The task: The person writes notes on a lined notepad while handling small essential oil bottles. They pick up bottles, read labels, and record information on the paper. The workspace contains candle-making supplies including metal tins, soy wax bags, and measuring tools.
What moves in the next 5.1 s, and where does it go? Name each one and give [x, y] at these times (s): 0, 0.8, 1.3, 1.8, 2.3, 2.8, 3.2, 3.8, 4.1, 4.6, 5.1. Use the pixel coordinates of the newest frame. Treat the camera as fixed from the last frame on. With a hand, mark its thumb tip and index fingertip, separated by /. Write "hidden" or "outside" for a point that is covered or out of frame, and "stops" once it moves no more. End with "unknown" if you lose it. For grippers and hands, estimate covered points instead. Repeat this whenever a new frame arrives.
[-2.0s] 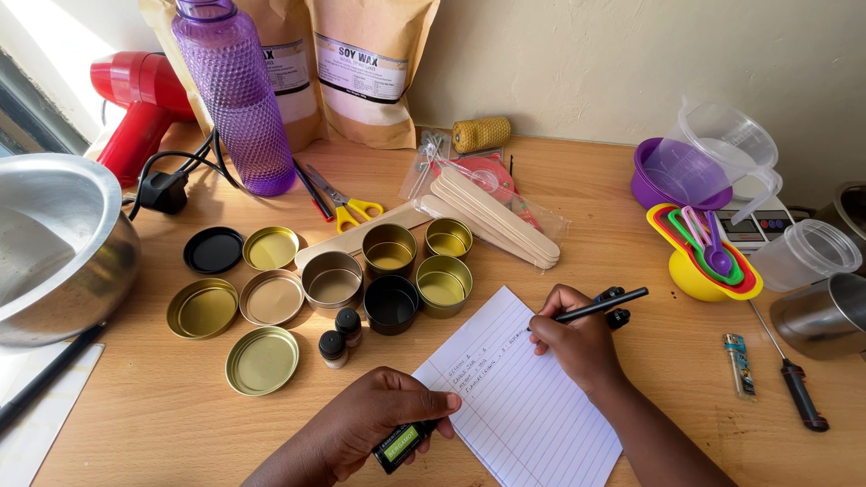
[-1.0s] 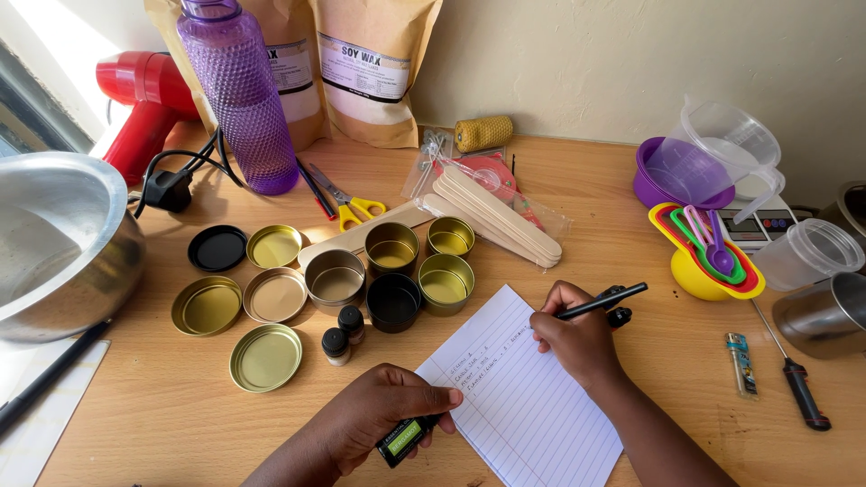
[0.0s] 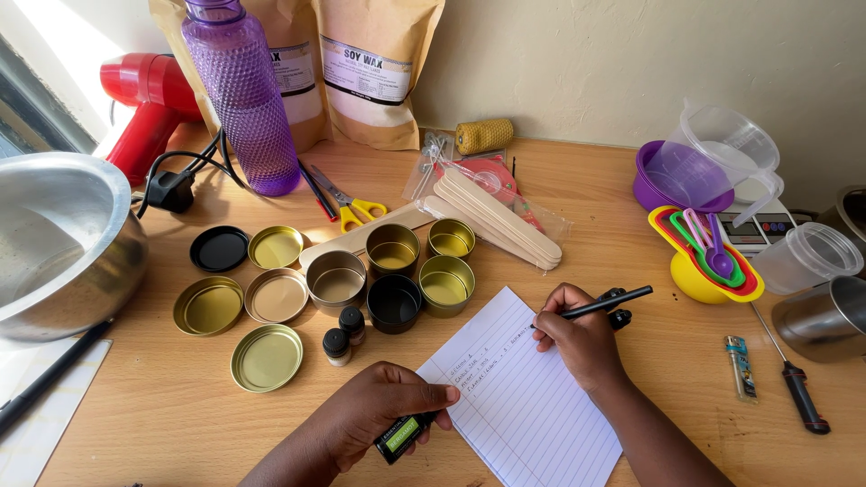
black pen: [595, 307] [596, 318] [586, 330] [589, 321] [590, 320] [594, 319] [594, 320] [596, 321] [592, 327] stops
dark oil bottle with green label: [405, 433] [403, 426] [406, 421] [405, 397] [397, 370] [376, 346] stops
oil bottle with white and green label: [337, 348] [337, 348] [337, 348] [337, 348] [337, 348] [337, 348] [336, 344] [407, 364] [456, 398] [415, 368] [458, 422]
left hand: [458, 391]/[449, 428] [452, 385]/[444, 420] [451, 377]/[445, 417] [442, 373]/[408, 399] [428, 377]/[412, 369] [397, 341]/[373, 313] [346, 344]/[331, 326] [392, 327]/[398, 321] [457, 374]/[459, 372] [429, 345]/[407, 363] [481, 403]/[457, 405]
right hand: [539, 315]/[547, 320] [539, 325]/[548, 325] [524, 345]/[533, 341] [529, 335]/[534, 333] [530, 335]/[537, 337] [536, 335]/[541, 335] [537, 335]/[541, 335] [542, 337]/[550, 327] [537, 342]/[541, 337] [538, 338]/[544, 333] [534, 334]/[539, 337]

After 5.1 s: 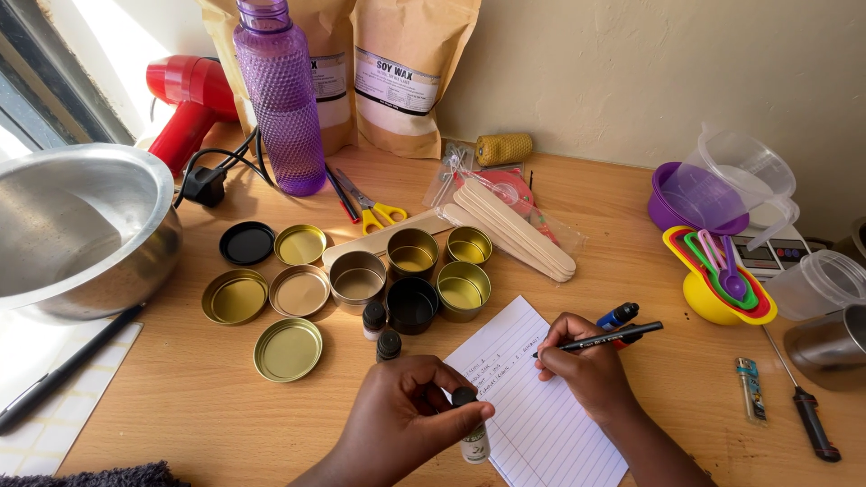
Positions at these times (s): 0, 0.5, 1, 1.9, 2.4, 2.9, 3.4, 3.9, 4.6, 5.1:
left hand: [492, 411]/[468, 411] [485, 386]/[455, 410] [473, 378]/[447, 397] stops
right hand: [544, 347]/[548, 350] [542, 350]/[548, 354] [540, 351]/[547, 354] [542, 349]/[553, 354] [546, 348]/[555, 352] [547, 346]/[556, 352] [551, 341]/[558, 346] [550, 341]/[561, 346] [552, 338]/[567, 345] [553, 336]/[569, 342]

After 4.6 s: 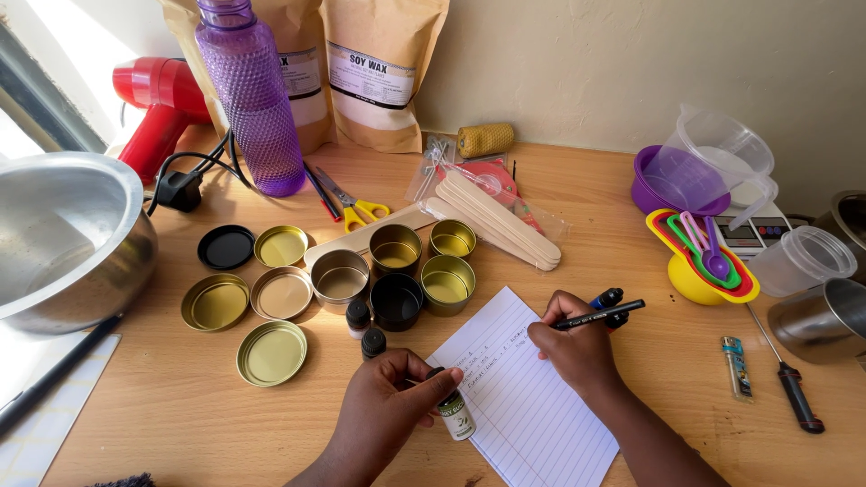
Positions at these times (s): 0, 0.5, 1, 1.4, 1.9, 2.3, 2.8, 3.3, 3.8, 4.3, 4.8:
black pen: [586, 319] [587, 317] [588, 318] [601, 320] [597, 321] [594, 325] [602, 324] [593, 351] [603, 332] [597, 317] [593, 346]
oil bottle with white and green label: [453, 406] [453, 406] [450, 428] [322, 319] [343, 345] [337, 354] stops
oil bottle with white and purple label: [359, 318] [359, 318] [359, 318] [359, 318] [359, 318] [367, 321] [379, 334] [458, 407] [453, 404] [453, 410] [456, 411]
small black bottle cap: [357, 310] [357, 310] [357, 310] [357, 310] [357, 310] [367, 315] [359, 318] [448, 382] [445, 378] [446, 386] [448, 386]
left hand: [460, 371]/[430, 390] [459, 372]/[431, 392] [468, 400]/[434, 405] [332, 298]/[306, 317] [362, 344]/[338, 339] [374, 330]/[365, 306] [357, 308]/[352, 303] [450, 373]/[450, 374] [441, 369]/[454, 363] [441, 378]/[454, 367] [444, 376]/[454, 368]
right hand: [536, 329]/[551, 335] [537, 327]/[552, 332] [539, 325]/[554, 331] [551, 327]/[558, 331] [547, 327]/[554, 331] [547, 329]/[552, 331] [545, 312]/[544, 316] [544, 328]/[544, 320] [544, 332]/[541, 328] [545, 315]/[531, 327] [541, 348]/[539, 343]

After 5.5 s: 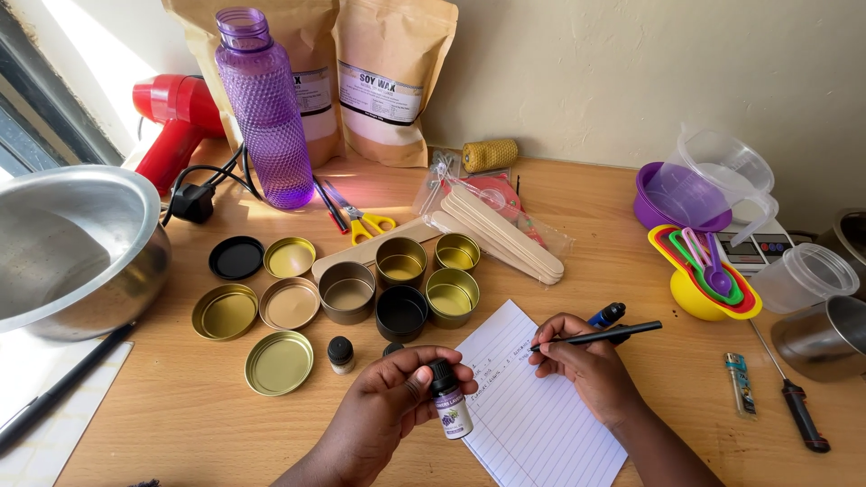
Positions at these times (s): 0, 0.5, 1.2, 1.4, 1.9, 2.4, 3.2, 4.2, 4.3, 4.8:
right hand: [544, 342]/[544, 343] [548, 352]/[558, 346] [541, 364]/[547, 363] [540, 361]/[547, 361] [544, 357]/[550, 361] [543, 360]/[551, 360] [546, 355]/[553, 358] [549, 350]/[557, 354] stops

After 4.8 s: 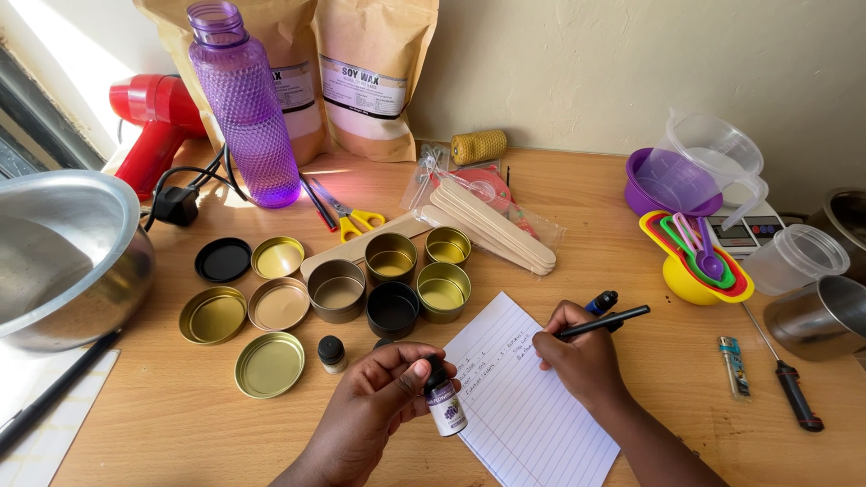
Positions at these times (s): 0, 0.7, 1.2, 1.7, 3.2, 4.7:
black pen: [594, 325] [606, 319] [605, 321] [610, 304] [592, 320] [595, 317]
left hand: [426, 367]/[438, 356] [422, 368]/[435, 355] [420, 369]/[433, 358] [414, 369]/[438, 356] [405, 366]/[430, 352] [408, 364]/[434, 349]
right hand: [542, 341]/[551, 344] [549, 324]/[559, 326] [547, 329]/[557, 328] [557, 309]/[568, 318] [543, 327]/[551, 331] [546, 326]/[558, 328]

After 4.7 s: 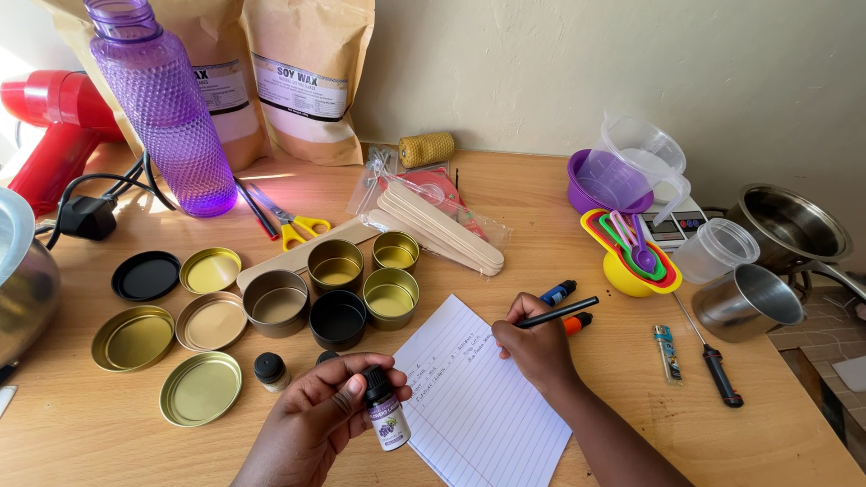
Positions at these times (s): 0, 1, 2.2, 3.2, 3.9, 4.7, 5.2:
black pen: [547, 318] [549, 315] [475, 376] stops
oil bottle with white and purple label: [386, 409] [385, 410] [392, 428] [416, 400] [400, 388] [401, 394] [413, 391]
small black bottle cap: [376, 381] [376, 383] [387, 407] [414, 390] [402, 377] [399, 383] [386, 360]
left hand: [362, 380]/[388, 361] [362, 383]/[387, 364] [379, 415]/[412, 399] [428, 406]/[435, 409] [428, 408]/[410, 368] [420, 411]/[419, 368] [389, 367]/[397, 337]
right hand: [500, 329]/[512, 331] [500, 325]/[512, 329] [404, 463]/[400, 423] [383, 421]/[374, 377] [390, 409]/[415, 375] [391, 419]/[406, 379] [395, 417]/[410, 375]

